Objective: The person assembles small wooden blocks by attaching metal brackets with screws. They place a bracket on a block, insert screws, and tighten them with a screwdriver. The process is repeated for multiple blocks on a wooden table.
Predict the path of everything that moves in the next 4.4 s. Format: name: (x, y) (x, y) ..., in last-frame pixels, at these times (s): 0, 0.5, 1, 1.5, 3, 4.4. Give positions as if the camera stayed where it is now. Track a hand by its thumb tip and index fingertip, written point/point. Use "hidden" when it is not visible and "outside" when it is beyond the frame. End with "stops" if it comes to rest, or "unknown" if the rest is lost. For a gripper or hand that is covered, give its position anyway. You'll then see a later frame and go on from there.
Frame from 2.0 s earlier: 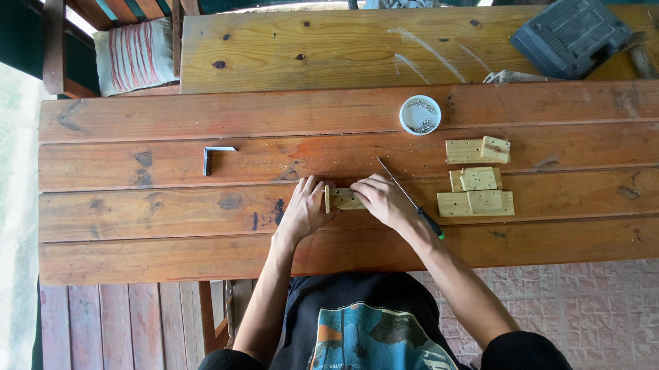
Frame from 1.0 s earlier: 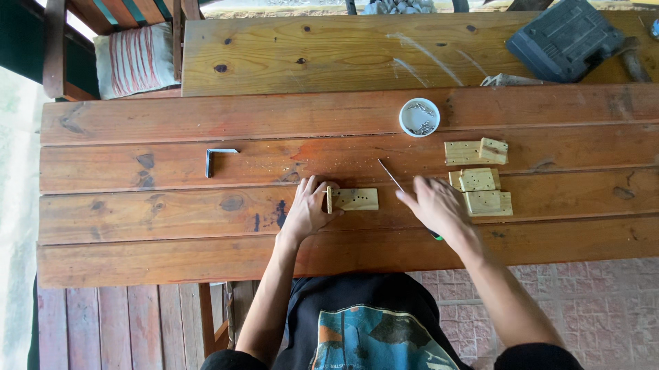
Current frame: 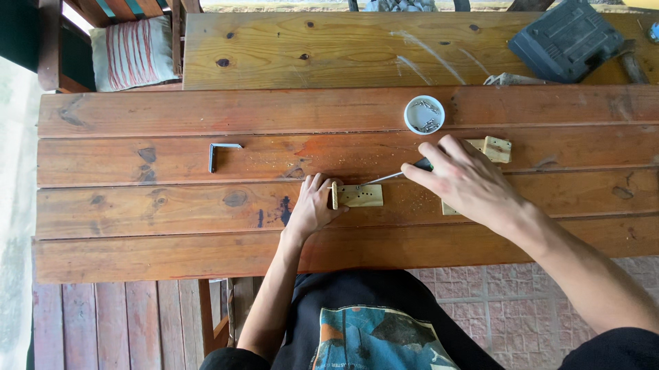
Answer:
screwdriver with black and green handle: (408, 171) (400, 171) (379, 179) (374, 180) hidden (371, 183)
right hand: (444, 174)/(412, 173) (428, 172)/(405, 175) (399, 184)/(387, 180) (400, 180)/(385, 182) (382, 191)/(373, 188) (375, 189)/(374, 176)

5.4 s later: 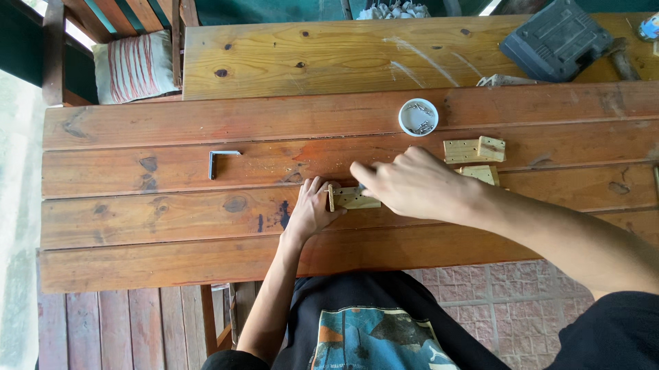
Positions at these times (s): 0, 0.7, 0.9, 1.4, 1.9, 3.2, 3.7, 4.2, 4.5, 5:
screwdriver with black and green handle: (362, 187) (359, 184) (363, 179) (376, 179) (369, 179) (374, 171) (379, 164) (378, 168) (385, 165) (381, 171)
right hand: (368, 190)/(365, 178) (361, 183)/(367, 176) (365, 182)/(374, 169) (371, 189)/(383, 169) (380, 184)/(369, 170) (385, 171)/(375, 159) (365, 171)/(366, 134) (387, 168)/(377, 154) (376, 177)/(403, 157) (381, 193)/(379, 153)

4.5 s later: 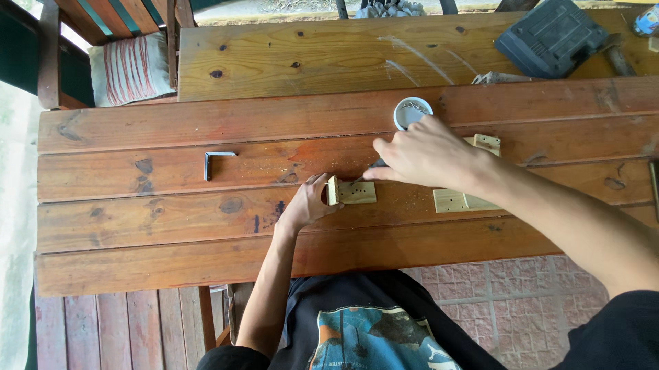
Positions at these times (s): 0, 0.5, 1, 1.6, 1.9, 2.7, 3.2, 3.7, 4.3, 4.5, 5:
screwdriver with black and green handle: (378, 163) (374, 169) (373, 165) (367, 167) (374, 168) (361, 169) (385, 168) (392, 159) (382, 167) stops
left hand: (342, 206)/(335, 179) (344, 207)/(336, 177) (345, 208)/(334, 181) (345, 208)/(334, 180) (344, 210)/(334, 182) (342, 210)/(337, 184) (340, 214)/(336, 183) (344, 210)/(341, 182) (347, 216)/(336, 181) (347, 214)/(333, 178) (327, 187)/(329, 171)
right hand: (370, 176)/(396, 155) (375, 191)/(372, 152) (383, 166)/(370, 148) (385, 161)/(386, 164) (378, 165)/(394, 165) (378, 158)/(382, 160) (397, 160)/(406, 163) (403, 169)/(407, 163) (390, 178)/(396, 169) (391, 179)/(398, 167) (400, 178)/(407, 170)

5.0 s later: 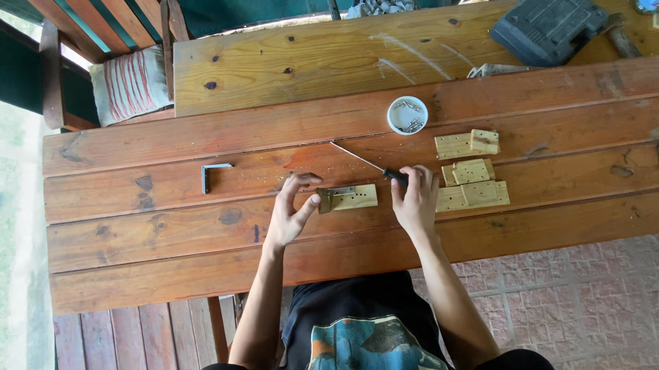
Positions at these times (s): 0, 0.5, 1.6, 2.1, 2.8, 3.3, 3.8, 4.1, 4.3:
L-shaped wooden block assembly with metal bracket: (346, 198) (346, 198) (346, 198) (346, 198) (337, 200) stops
small metal screw: hidden hidden (406, 149) (375, 173) (340, 191) (334, 190) hidden hidden hidden
left hand: (320, 196)/(321, 180) (406, 162)/(407, 155) (409, 151)/(406, 148) (361, 183)/(363, 171) (338, 222)/(320, 190) (331, 219)/(325, 189) stops
right hand: (395, 180)/(402, 172) (422, 135)/(421, 130) (414, 148)/(414, 144) (375, 173)/(378, 168) (342, 193)/(342, 190) (336, 193)/(333, 188) stops

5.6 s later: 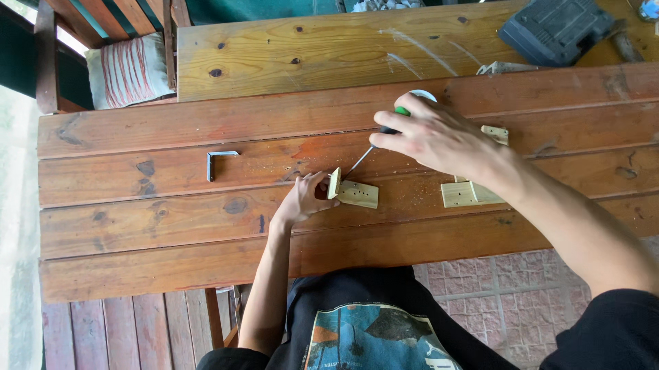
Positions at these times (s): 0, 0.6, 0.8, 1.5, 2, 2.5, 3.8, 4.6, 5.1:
screwdriver with black and green handle: (377, 142) (367, 140) (365, 143) (366, 144) (366, 145) (365, 147) (337, 168) (340, 171) hidden
right hand: (411, 135)/(384, 141) (387, 133)/(378, 143) (385, 135)/(377, 146) (393, 132)/(383, 140) (391, 133)/(384, 140) (388, 137)/(385, 141) (343, 157)/(344, 146) (349, 165)/(346, 160) (359, 171)/(336, 169)

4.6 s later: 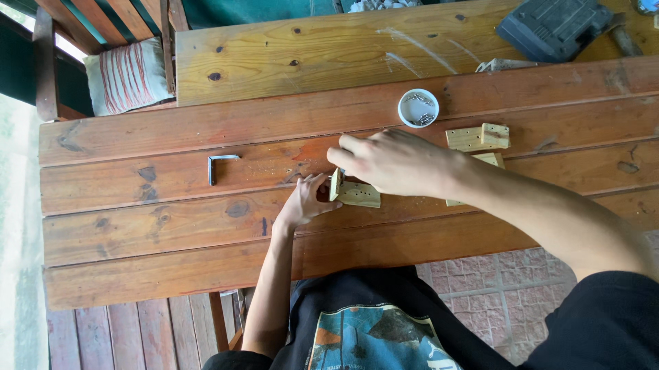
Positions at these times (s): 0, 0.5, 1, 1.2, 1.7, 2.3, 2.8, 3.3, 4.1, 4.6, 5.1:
L-shaped wooden block assembly with metal bracket: (354, 193) (352, 195) (349, 196) (342, 195) stops
right hand: (352, 167)/(349, 161) (363, 172)/(339, 170) (333, 176)/(338, 167) (352, 174)/(319, 171) (337, 176)/(316, 166) (331, 167)/(324, 159) (357, 184)/(338, 186) (335, 172)/(323, 170) (345, 172)/(314, 164) (335, 174)/(316, 172) (336, 173)/(327, 173)

